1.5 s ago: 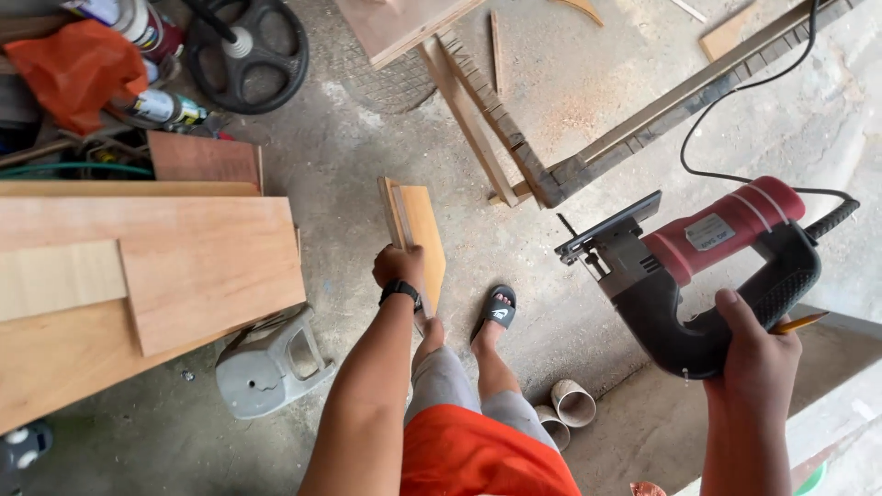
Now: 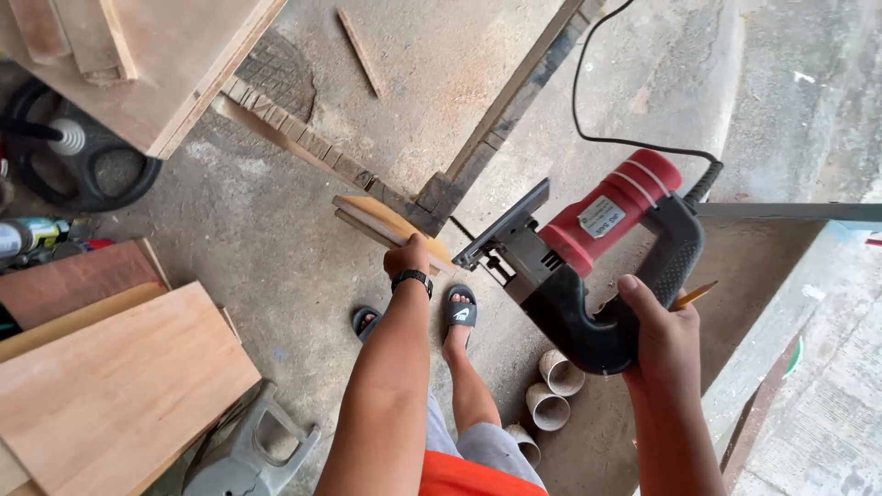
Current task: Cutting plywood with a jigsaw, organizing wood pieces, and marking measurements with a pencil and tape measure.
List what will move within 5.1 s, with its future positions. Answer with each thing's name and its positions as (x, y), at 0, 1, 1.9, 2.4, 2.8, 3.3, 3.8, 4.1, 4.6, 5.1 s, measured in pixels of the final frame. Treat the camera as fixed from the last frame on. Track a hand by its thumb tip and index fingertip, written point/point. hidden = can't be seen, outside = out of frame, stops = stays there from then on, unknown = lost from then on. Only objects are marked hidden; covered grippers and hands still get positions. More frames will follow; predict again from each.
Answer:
red and black jigsaw: (593, 262) (611, 287) (489, 128) (493, 95) (581, 43) (607, 71) (603, 113) (626, 124) (627, 151) (516, 178)
yellow pencil: (693, 296) (713, 323) (605, 137) (598, 87) (703, 20) (733, 37) (725, 83) (747, 112) (745, 157) (613, 203)
small brown plywood piece: (375, 227) (382, 249) stops
large pinkish-brown plywood board: (152, 55) (152, 55) (152, 55) outside (142, 16) (287, 114) (325, 143) (327, 143) (316, 124) (316, 124)
pair of narrow wood strips: (76, 30) (76, 30) (76, 30) outside (215, 87) (371, 171) (415, 187) (413, 186) (391, 165) (159, 52)
left hand: (413, 242)/(411, 254) (403, 308)/(401, 309) outside/(26, 71) (8, 13)/(58, 17) (165, 148)/(187, 145) (344, 236)/(337, 224) (388, 252)/(372, 247) (353, 257)/(350, 270) (443, 207)/(348, 161) (217, 135)/(112, 58)
right hand: (613, 278)/(631, 289) (643, 308)/(652, 320) (540, 136)/(545, 149) (541, 92)/(539, 112) (637, 42)/(637, 54) (670, 59)/(669, 77) (662, 103)/(664, 116) (681, 123)/(683, 132) (674, 154)/(677, 169) (555, 185)/(554, 211)

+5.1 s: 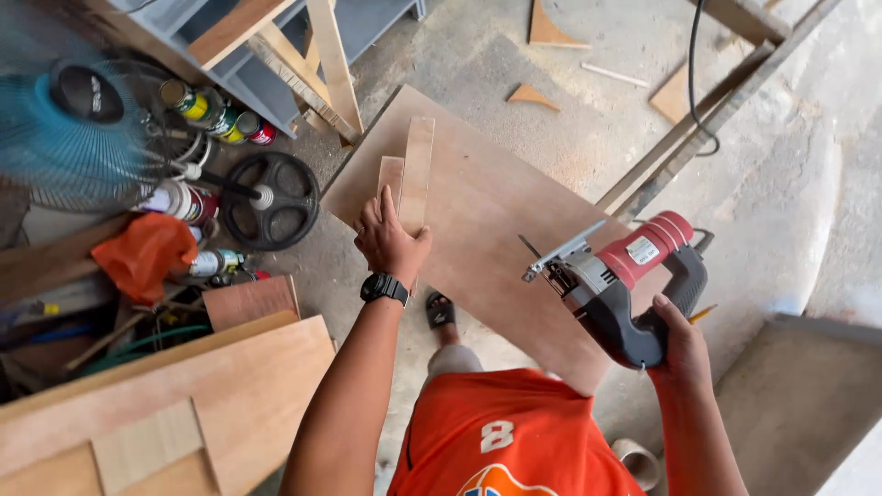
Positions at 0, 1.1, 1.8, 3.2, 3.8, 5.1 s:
red and black jigsaw: (624, 285) (554, 286) stops
yellow pencil: (700, 314) (610, 325) (605, 321) (607, 319) (605, 319) (606, 337)
left hand: (424, 234)/(384, 189) (472, 160)/(464, 156) (349, 144)/(326, 102) (384, 229)/(373, 205) (390, 233)/(378, 208) (413, 246)/(407, 229)
right hand: (655, 295)/(653, 313) (581, 305)/(581, 329) (571, 299)/(590, 320) (575, 303)/(593, 323) (572, 302)/(591, 321) (585, 319)/(590, 323)

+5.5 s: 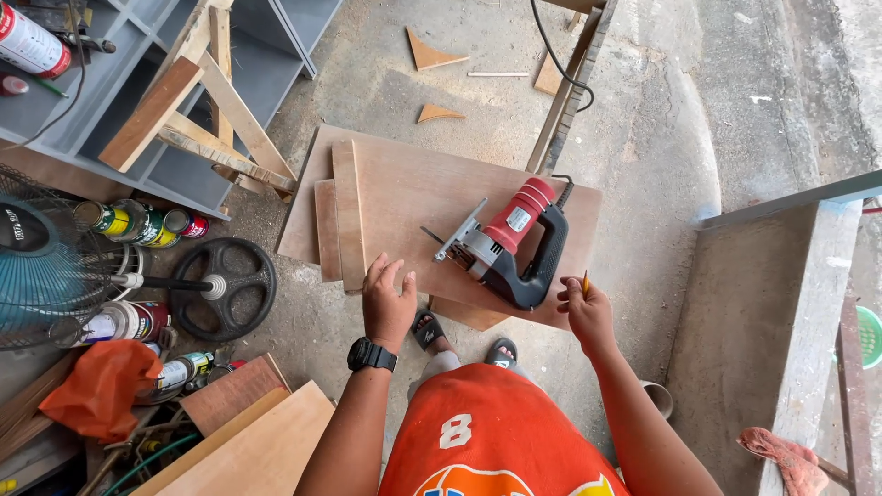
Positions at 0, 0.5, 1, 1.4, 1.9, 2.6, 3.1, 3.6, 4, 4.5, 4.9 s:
yellow pencil: (586, 284) (580, 318) (529, 336) (480, 355) (403, 402) (403, 448) (393, 451) (393, 442) stops
left hand: (411, 276)/(402, 263) (449, 314)/(443, 300) (482, 358)/(472, 380) (436, 391)/(436, 410) (385, 439)/(389, 435) (390, 441)/(396, 437) (365, 444)/(361, 477) (376, 449)/(374, 437) (368, 443)/(372, 440) (369, 431)/(374, 437) (369, 432)/(374, 425)
right hand: (573, 279)/(561, 281) (565, 314)/(555, 329) (514, 336)/(506, 335) (468, 360)/(463, 364) (390, 411)/(375, 395) (400, 459)/(399, 447) (425, 452)/(420, 439) (417, 446)/(413, 433) stops

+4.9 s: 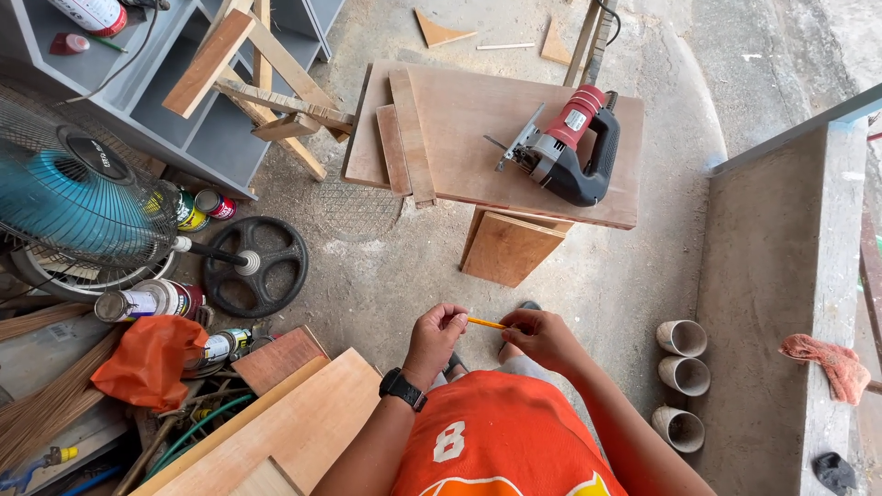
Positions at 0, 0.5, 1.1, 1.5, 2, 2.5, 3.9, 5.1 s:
yellow pencil: (485, 324) (489, 330) hidden hidden hidden (393, 446) (454, 395) hidden
small brown plywood piece: (510, 249) (510, 249) (510, 249) (505, 245) (487, 281) (396, 333) (321, 408) (321, 408)
pair of narrow wood strips: (405, 141) (405, 141) (405, 141) (405, 141) (405, 141) (405, 141) (405, 141) (402, 123)
left hand: (464, 315)/(467, 310) (473, 316)/(474, 308) (494, 300)/(496, 303) (501, 319)/(506, 322) (492, 359)/(497, 364) (396, 433)/(403, 433) (428, 373)/(432, 369) (442, 174)/(409, 170)
right hand: (506, 334)/(501, 327) (505, 345)/(500, 342) (540, 257)/(545, 233) (539, 252)/(539, 227) (513, 294)/(510, 287) (412, 343)/(413, 339) (450, 385)/(442, 384) (512, 220)/(501, 214)

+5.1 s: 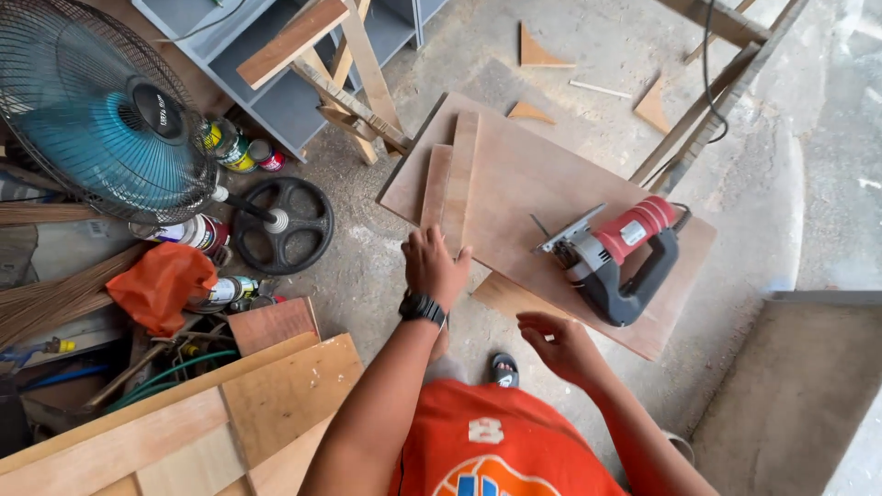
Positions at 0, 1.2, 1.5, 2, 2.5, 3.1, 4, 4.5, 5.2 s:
yellow pencil: hidden hidden hidden hidden hidden hidden (570, 367) (607, 354) (655, 330)
pair of narrow wood strips: (449, 186) (373, 313) (346, 346) (340, 341) (328, 330) (298, 327) stops
left hand: (472, 253)/(440, 236) (362, 332)/(345, 342) (318, 371)/(324, 382) (276, 377)/(292, 386) (258, 410)/(274, 415) (277, 379)/(292, 369) (554, 383)/(557, 380) (590, 378)/(586, 373) (628, 348)/(632, 344)
right hand: (524, 331)/(515, 318) (371, 354)/(378, 340) (304, 404)/(327, 383) (294, 351)/(308, 353) (253, 330)/(289, 332) (316, 383)/(333, 380) (584, 386)/(572, 373) (616, 373)/(612, 365) (663, 346)/(652, 338)

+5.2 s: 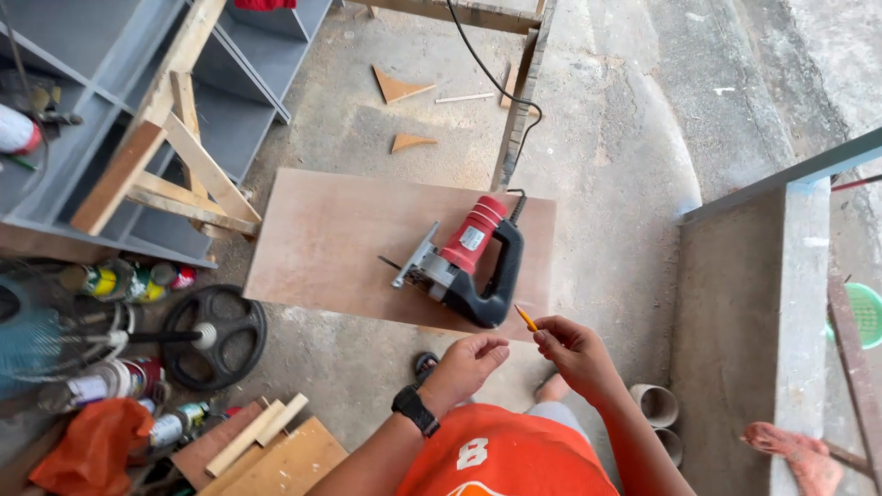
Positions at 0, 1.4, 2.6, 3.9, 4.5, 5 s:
yellow pencil: (526, 320) (652, 34) outside outside outside outside
left hand: (504, 349)/(511, 342) (660, 34)/(657, 42) outside outside outside outside
right hand: (537, 333)/(529, 328) (692, 34)/(683, 38) outside outside outside outside

